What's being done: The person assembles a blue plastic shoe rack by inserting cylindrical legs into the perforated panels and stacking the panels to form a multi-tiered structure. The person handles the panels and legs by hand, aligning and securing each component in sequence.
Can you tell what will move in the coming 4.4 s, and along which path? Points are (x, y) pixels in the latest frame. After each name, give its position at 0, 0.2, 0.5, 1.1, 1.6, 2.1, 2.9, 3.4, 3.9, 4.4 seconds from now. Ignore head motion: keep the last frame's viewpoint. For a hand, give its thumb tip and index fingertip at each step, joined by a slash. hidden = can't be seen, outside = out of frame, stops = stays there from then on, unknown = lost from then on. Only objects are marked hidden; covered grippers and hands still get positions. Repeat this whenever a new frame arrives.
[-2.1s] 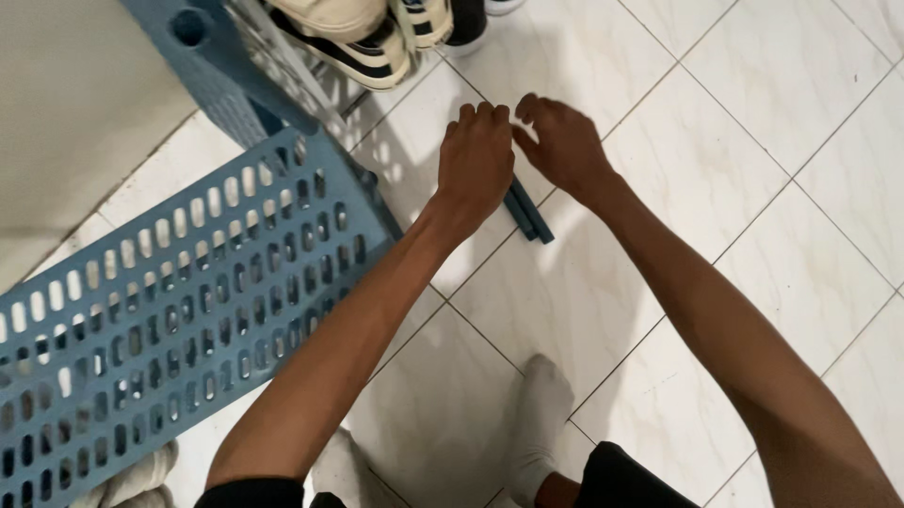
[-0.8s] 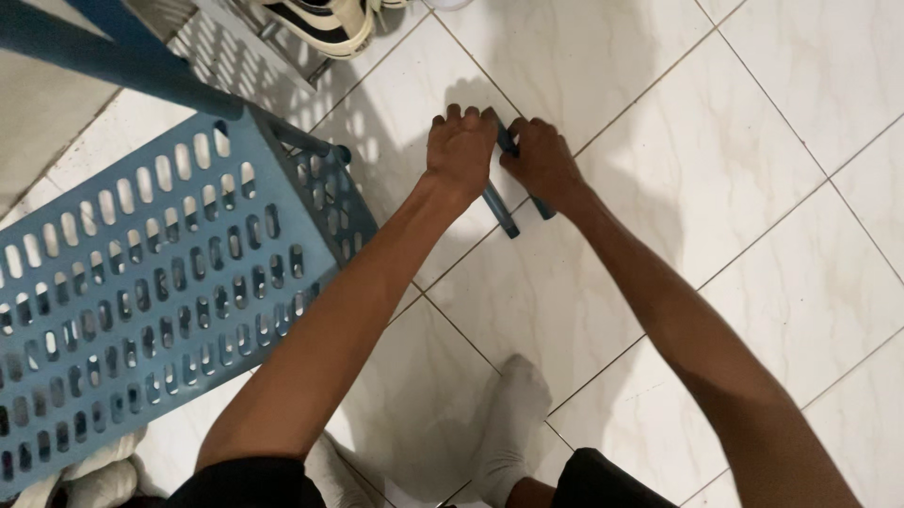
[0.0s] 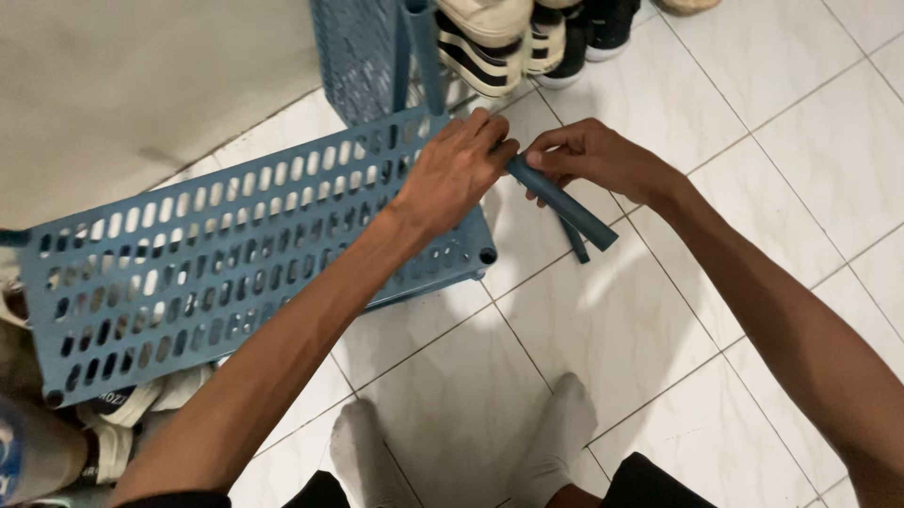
blue plastic tube leg: (552, 195) (497, 192) (361, 174) (83, 234) outside outside outside outside outside outside
left hand: (496, 169)/(507, 148) (443, 184)/(451, 154) (344, 208)/(331, 177) (142, 276)/(114, 256) (32, 347)/outside (15, 365)/outside (16, 369)/outside (19, 366)/(2, 360) (16, 369)/(9, 365) (52, 359)/(21, 353)
right hand: (531, 160)/(525, 174) (478, 166)/(464, 174) (357, 205)/(347, 167) (138, 273)/(120, 238) (17, 345)/(2, 328) outside outside outside outside (3, 371)/outside

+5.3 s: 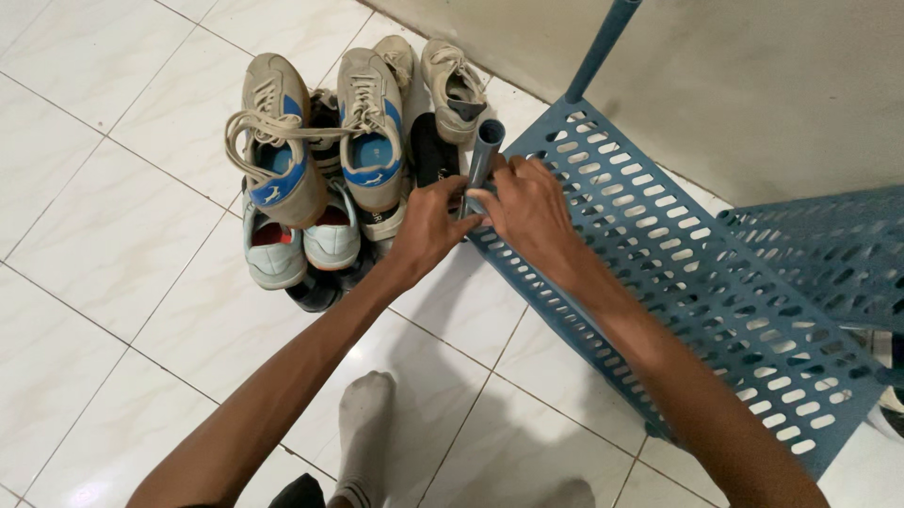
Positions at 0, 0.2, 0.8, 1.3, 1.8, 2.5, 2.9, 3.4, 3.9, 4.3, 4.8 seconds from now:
left hand: (482, 222)/(471, 182) (486, 224)/(471, 186) (494, 235)/(471, 178) (488, 232)/(475, 181) (496, 231)/(472, 173) (486, 226)/(471, 175) (492, 230)/(468, 172) (489, 226)/(471, 180) (492, 227)/(473, 191) (602, 273)/(612, 236) (742, 334)/(778, 299)
right hand: (474, 193)/(488, 161) (471, 191)/(484, 173) (462, 181)/(462, 160) (464, 175)/(475, 147) (468, 180)/(464, 167) (462, 173)/(483, 153) (463, 185)/(466, 162) (465, 182)/(473, 156) (525, 195)/(536, 173) (623, 237)/(638, 218) (773, 366)/(802, 357)

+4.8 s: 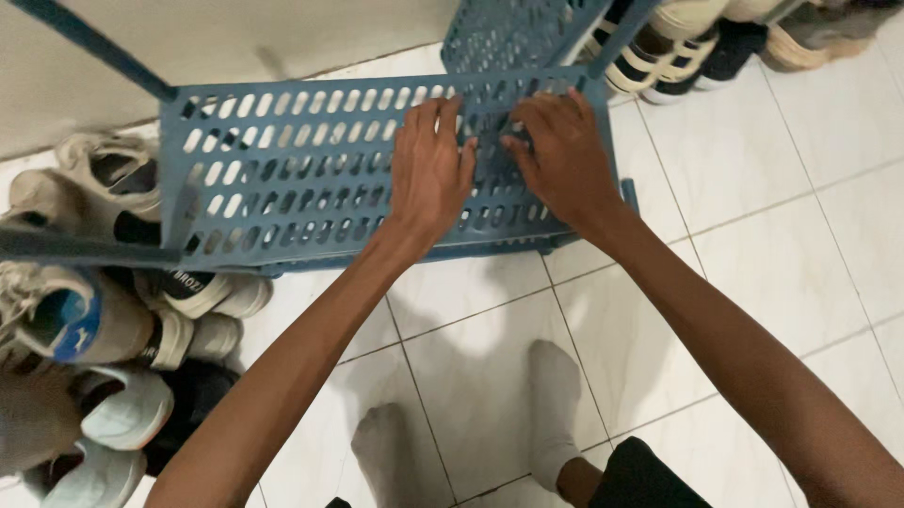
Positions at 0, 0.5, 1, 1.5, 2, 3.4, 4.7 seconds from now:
blue plastic tube leg: (630, 202) (630, 202) (630, 202) (630, 202) (642, 218) (676, 161) (641, 172)
left hand: (471, 142)/(458, 94) (645, 185)/(656, 147) (689, 208)/(709, 189) (646, 201)/(652, 174) (640, 200)/(643, 172) (651, 226)/(646, 202) (614, 221)/(631, 190)
right hand: (511, 143)/(518, 118) (662, 178)/(672, 165) (729, 199)/(736, 186) (669, 207)/(684, 196) (648, 217)/(660, 211) (684, 179)/(719, 160) (654, 202)/(654, 175)

